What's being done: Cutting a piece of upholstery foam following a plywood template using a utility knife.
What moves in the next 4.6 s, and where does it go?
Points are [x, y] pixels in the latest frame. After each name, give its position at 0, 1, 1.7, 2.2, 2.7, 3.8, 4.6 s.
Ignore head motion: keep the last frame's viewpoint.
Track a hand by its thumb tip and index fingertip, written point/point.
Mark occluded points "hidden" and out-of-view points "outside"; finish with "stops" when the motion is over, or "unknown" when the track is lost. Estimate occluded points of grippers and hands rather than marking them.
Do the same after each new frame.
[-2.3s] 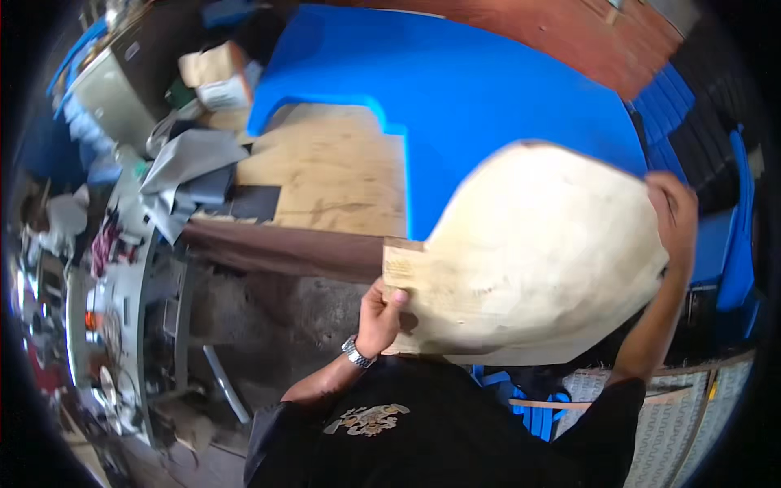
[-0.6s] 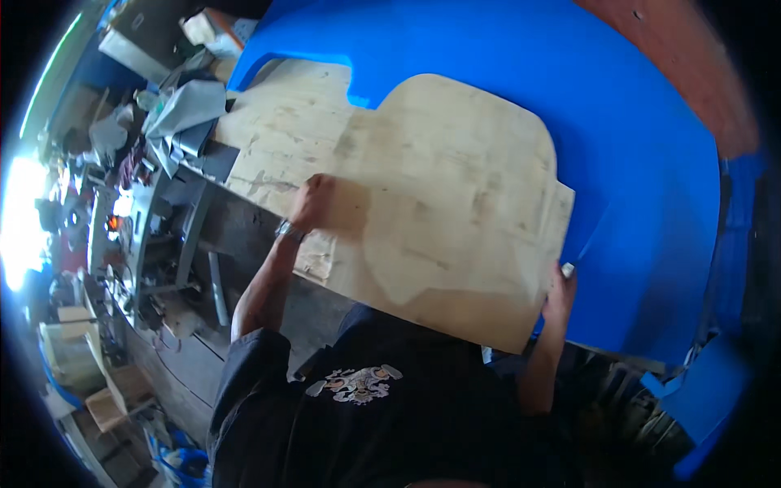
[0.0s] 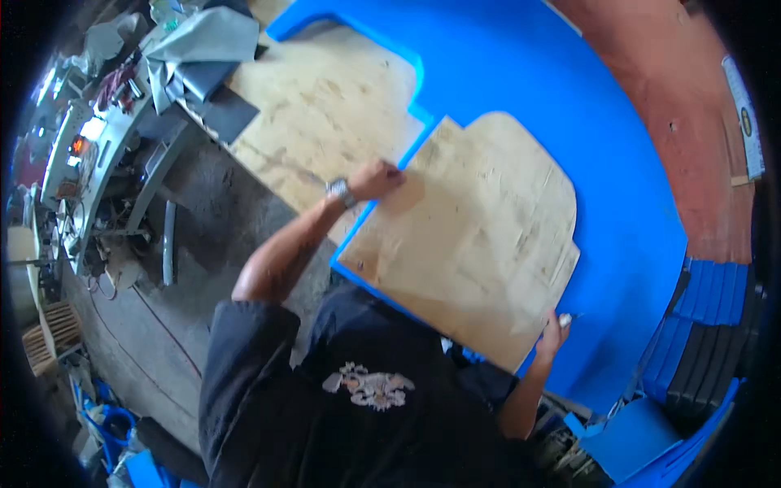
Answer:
plywood seat template: [470, 238] [471, 225] [467, 230] [468, 228] [439, 227] [429, 214] [446, 219]
long knife with white wrapped handle: [574, 316] [555, 311] [551, 313] [545, 311] [530, 309] [534, 324] [521, 283]
left hand: [403, 178]/[392, 182] [385, 175]/[378, 175] [369, 173]/[367, 172] [376, 169]/[373, 165] [338, 163]/[343, 164] [336, 165]/[340, 164] [331, 160]/[332, 147]
right hand: [551, 309]/[557, 314] [540, 306]/[546, 312] [531, 307]/[537, 310] [536, 304]/[538, 307] [521, 298]/[526, 295] [519, 304]/[523, 301] [512, 290]/[516, 290]

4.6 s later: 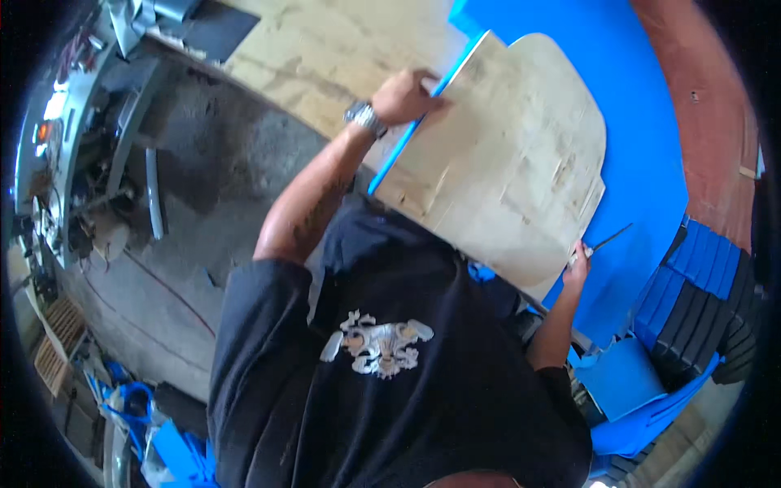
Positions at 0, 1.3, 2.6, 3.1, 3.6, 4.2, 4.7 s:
plywood seat template: [503, 165] [480, 142] stops
long knife with white wrapped handle: [599, 245] [607, 293] [607, 268] [582, 319] [554, 363] [582, 333] outside
left hand: [447, 104]/[437, 87] [578, 237]/[600, 218] [580, 265]/[591, 248] [578, 267]/[589, 252] [575, 266]/[585, 253] [582, 336]/[582, 307] outside
right hand: [577, 246]/[578, 245] [598, 300]/[591, 293] [603, 271]/[601, 267] [569, 331]/[565, 327] [546, 382]/[548, 376] [571, 342]/[588, 326] [521, 107]/[550, 88]

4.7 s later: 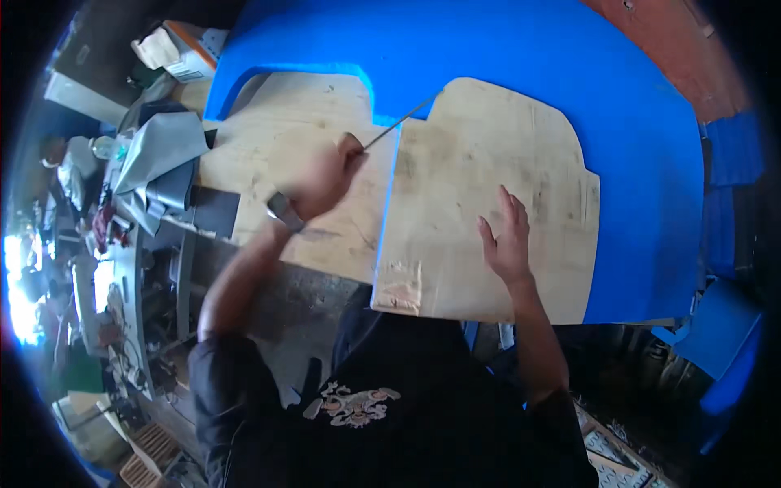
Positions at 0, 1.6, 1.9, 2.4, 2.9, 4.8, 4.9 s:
long knife with white wrapped handle: [386, 132] [367, 33] [409, 64] [508, 135] [561, 214] [455, 31] [454, 31]
left hand: [364, 157]/[357, 152] [340, 36]/[340, 38] [409, 80]/[409, 85] [470, 152]/[472, 131] [541, 221]/[538, 212] [513, 90]/[509, 87] [513, 90]/[509, 87]
right hand: [479, 228]/[496, 195] [467, 160]/[474, 144] [458, 151]/[471, 134] [487, 173]/[496, 166] [566, 250]/[565, 241] [468, 35]/[458, 34] [467, 34]/[457, 34]

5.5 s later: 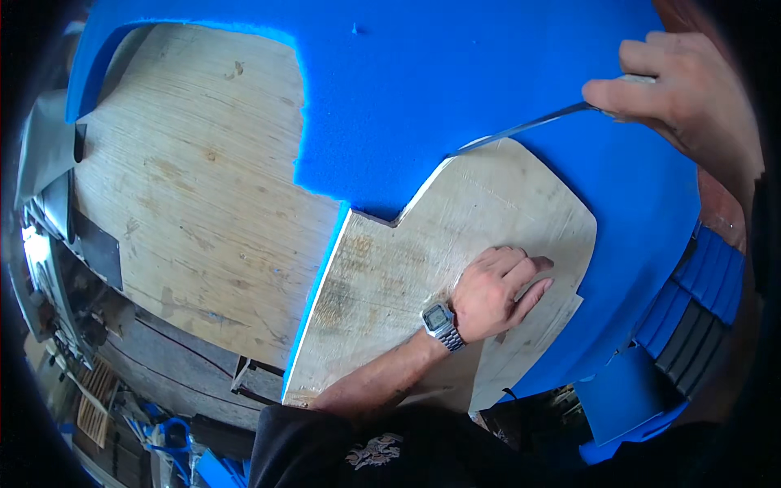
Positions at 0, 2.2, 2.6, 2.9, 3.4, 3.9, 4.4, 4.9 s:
long knife with white wrapped handle: [555, 116] [632, 234] [642, 265] [660, 245] [659, 265] [661, 271] [650, 317] [647, 310]
left hand: [541, 283]/[542, 267] [570, 254]/[569, 240] [585, 272]/[586, 260] [591, 282]/[604, 272] [625, 266]/[638, 246] [629, 263]/[642, 245] [629, 270]/[640, 248] [619, 273]/[630, 249]
right hand: [598, 118]/[588, 95] [645, 257]/[644, 254] [646, 292]/[647, 286] [649, 275]/[650, 262] [653, 279]/[657, 270] [658, 282]/[659, 271] [650, 324]/[649, 315] [650, 319]/[645, 318]

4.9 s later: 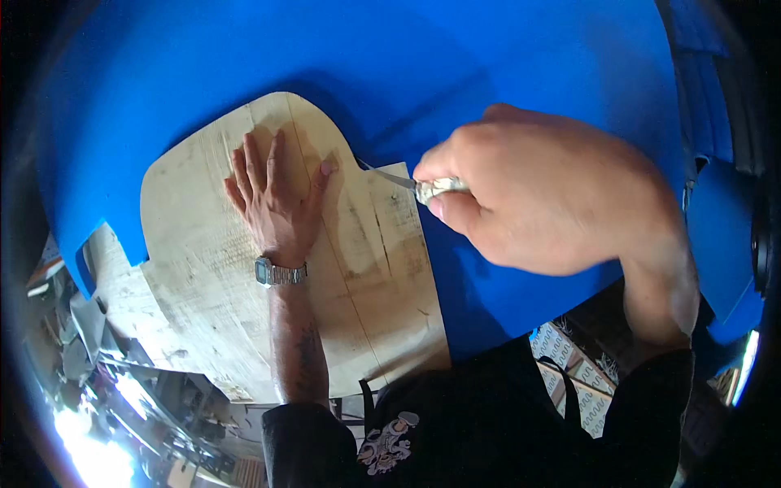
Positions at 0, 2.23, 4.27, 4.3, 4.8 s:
long knife with white wrapped handle: [409, 184] [374, 78] [335, 45] [366, 23] [527, 142]
left hand: [326, 166]/[276, 133] [304, 162]/[272, 139] [300, 179]/[264, 155] [300, 183]/[264, 159] [328, 305]/[283, 294]
right hand: [467, 194]/[470, 195] [418, 11]/[405, 21] outside outside [602, 146]/[584, 133]

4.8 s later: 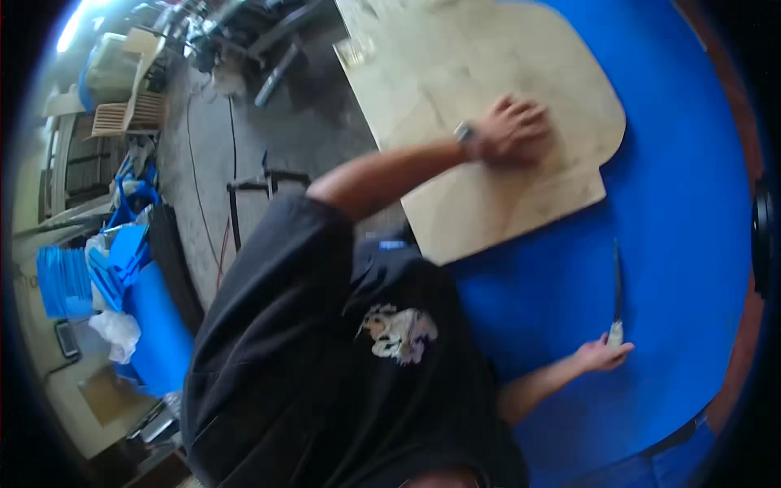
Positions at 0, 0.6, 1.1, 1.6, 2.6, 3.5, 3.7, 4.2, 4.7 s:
plywood seat template: [482, 122] [482, 122] [490, 126] [434, 94] [199, 133] [305, 75] [342, 107] [320, 202] [320, 234]
long knife with white wrapped handle: [617, 299] [599, 324] [540, 219] [530, 129] [155, 39] outside [295, 26] [253, 155] [260, 197]
left hand: [528, 162]/[541, 128] [399, 68]/[383, 40] [377, 27]/[370, 23] [310, 31]/[320, 26] [197, 160]/[207, 150] [254, 113]/[267, 117] [300, 141]/[318, 146] [282, 251]/[293, 259] [289, 278]/[298, 286]
right hand: [633, 345]/[628, 338] [571, 319]/[566, 315] [502, 205]/[503, 215] [470, 126]/[470, 138] [159, 64]/[173, 51] [278, 3]/[283, 2] [299, 35]/[303, 35] [262, 166]/[264, 162] [268, 207]/[271, 203]

